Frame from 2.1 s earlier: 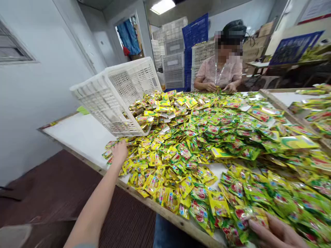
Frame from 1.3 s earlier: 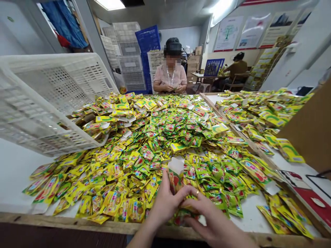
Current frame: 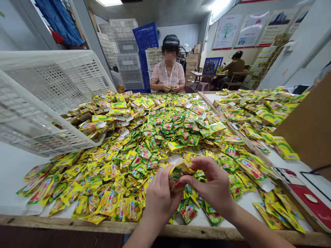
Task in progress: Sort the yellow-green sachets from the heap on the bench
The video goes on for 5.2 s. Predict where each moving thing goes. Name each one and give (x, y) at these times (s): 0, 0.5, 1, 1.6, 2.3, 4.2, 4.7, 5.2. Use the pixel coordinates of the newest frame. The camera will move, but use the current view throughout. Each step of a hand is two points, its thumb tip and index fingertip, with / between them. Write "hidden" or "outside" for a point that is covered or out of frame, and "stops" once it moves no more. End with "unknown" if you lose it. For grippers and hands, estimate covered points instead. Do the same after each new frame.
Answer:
left hand: (179, 183)/(174, 167) (181, 183)/(176, 164) (173, 177)/(169, 171) (165, 178)/(159, 169) (181, 171)/(183, 164) (104, 112)/(96, 118) unknown
right hand: (181, 177)/(187, 166) (181, 177)/(180, 180) (187, 173)/(187, 170) (261, 116)/(274, 111) (193, 155)/(188, 152) unknown

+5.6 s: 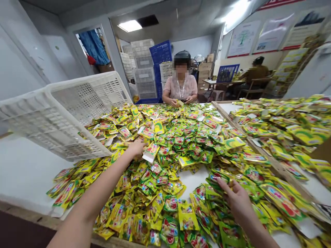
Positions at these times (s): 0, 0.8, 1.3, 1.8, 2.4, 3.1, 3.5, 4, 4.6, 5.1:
small yellow-green carton: hidden (198, 200) (199, 203) (198, 211) (193, 205) (192, 200) (194, 202) (190, 205) hidden hidden
bunch of yellow-green sachets: (219, 179) (224, 192) (216, 190) (206, 193) hidden hidden hidden hidden hidden hidden
left hand: (141, 156)/(147, 145) (203, 207)/(193, 188) (204, 208)/(194, 192) (205, 215)/(193, 195) (200, 210)/(188, 189) (183, 195)/(184, 188) (201, 211)/(185, 189) (193, 208)/(183, 196) (180, 209)/(174, 192) (176, 198)/(177, 195)
right hand: (216, 179)/(220, 182) (218, 197)/(216, 189) (207, 195)/(205, 186) (201, 192)/(209, 196) (201, 198)/(197, 196) (199, 208)/(190, 201) (204, 208)/(194, 205) (195, 210)/(190, 214) (223, 142)/(221, 136) (197, 154)/(197, 147)

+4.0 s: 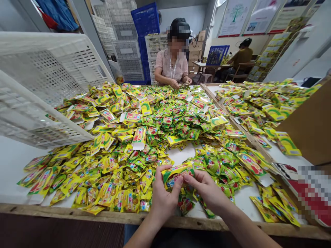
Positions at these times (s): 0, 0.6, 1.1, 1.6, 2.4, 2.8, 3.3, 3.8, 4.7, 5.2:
small yellow-green carton: (139, 138) (139, 138) (139, 138) (139, 138) (139, 138) (144, 139) (171, 166) (177, 170) (181, 163) (180, 169)
bunch of yellow-green sachets: hidden hidden hidden (196, 146) (190, 174) (190, 180) (194, 157) (187, 161) hidden hidden
left hand: (180, 177)/(171, 169) (168, 179)/(163, 166) (164, 171)/(166, 169) (164, 158)/(165, 159) (149, 153)/(159, 149) (140, 138)/(150, 133) (174, 172)/(166, 158) (180, 175)/(174, 162) (182, 171)/(171, 156) (183, 174)/(173, 165)
right hand: (182, 178)/(178, 181) (210, 118)/(209, 113) (185, 133)/(185, 126) (192, 148)/(193, 141) (189, 177)/(186, 174) (191, 184)/(188, 174) (193, 163)/(195, 157) (188, 162)/(184, 160) (187, 163)/(186, 161) (185, 170)/(180, 172)

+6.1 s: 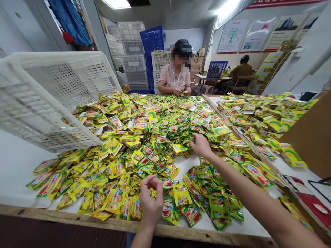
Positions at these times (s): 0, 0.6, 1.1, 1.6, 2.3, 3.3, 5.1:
bunch of yellow-green sachets: hidden (197, 151) (204, 170) (188, 178) (204, 192) (205, 176) hidden
small yellow-green carton: hidden hidden hidden hidden (127, 140) (184, 183) hidden
left hand: (159, 183)/(155, 178) (177, 175)/(171, 167) (177, 167)/(179, 165) (190, 190)/(187, 157) (140, 142)/(130, 139) (187, 187)/(182, 172) (177, 174)/(169, 163)
right hand: (189, 142)/(189, 137) (194, 150)/(193, 149) (202, 165)/(201, 166) (189, 177)/(186, 179) (207, 190)/(203, 190) (202, 179)/(196, 173) (227, 123)/(229, 118)

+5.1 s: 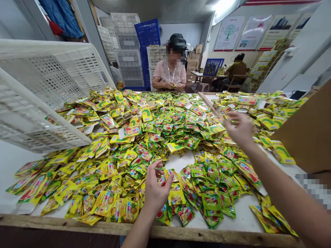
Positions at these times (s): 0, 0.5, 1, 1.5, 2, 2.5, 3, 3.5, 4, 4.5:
small yellow-green carton: (131, 132) (131, 132) (131, 132) (131, 132) (133, 125) (163, 142) (170, 165) (184, 178) (178, 175) (181, 178)
bunch of yellow-green sachets: hidden hidden (195, 148) (172, 168) (198, 168) (189, 177) (197, 185) (195, 172) (183, 163) hidden
left hand: (171, 173)/(162, 162) (160, 170)/(158, 165) (171, 174)/(172, 169) (173, 169)/(169, 168) (142, 128)/(132, 126) (153, 139)/(154, 140) (180, 172)/(171, 163) (186, 182)/(180, 169) (181, 180)/(174, 165) (182, 182)/(179, 166)
right hand: (221, 121)/(223, 116) (184, 148)/(186, 141) (189, 148)/(194, 146) (180, 163)/(173, 166) (196, 167)/(195, 167) (190, 181)/(184, 178) (198, 189)/(191, 183) (192, 175)/(187, 175) (184, 167)/(186, 170) (176, 183)/(180, 183)

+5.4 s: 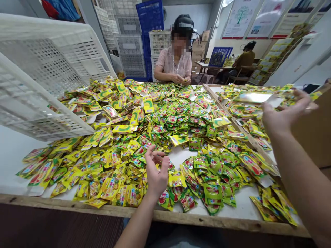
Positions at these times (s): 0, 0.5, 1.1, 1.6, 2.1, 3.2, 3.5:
bunch of yellow-green sachets: hidden hidden hidden (182, 159) (181, 168) (198, 163) (190, 166)
small yellow-green carton: (125, 129) (125, 129) (125, 129) (125, 129) (125, 129) (173, 169) (175, 175)
left hand: (166, 157)/(156, 148) (161, 171)/(161, 167) (138, 143)/(134, 133) (173, 169)/(185, 159) (150, 142)/(152, 136) (179, 175)/(171, 159) (183, 181)/(176, 164)
right hand: (258, 104)/(285, 93) (180, 138)/(180, 134) (184, 148)/(180, 139) (186, 154)/(182, 155) (185, 166)/(186, 168) (194, 166)/(186, 162) (189, 171)/(187, 175)

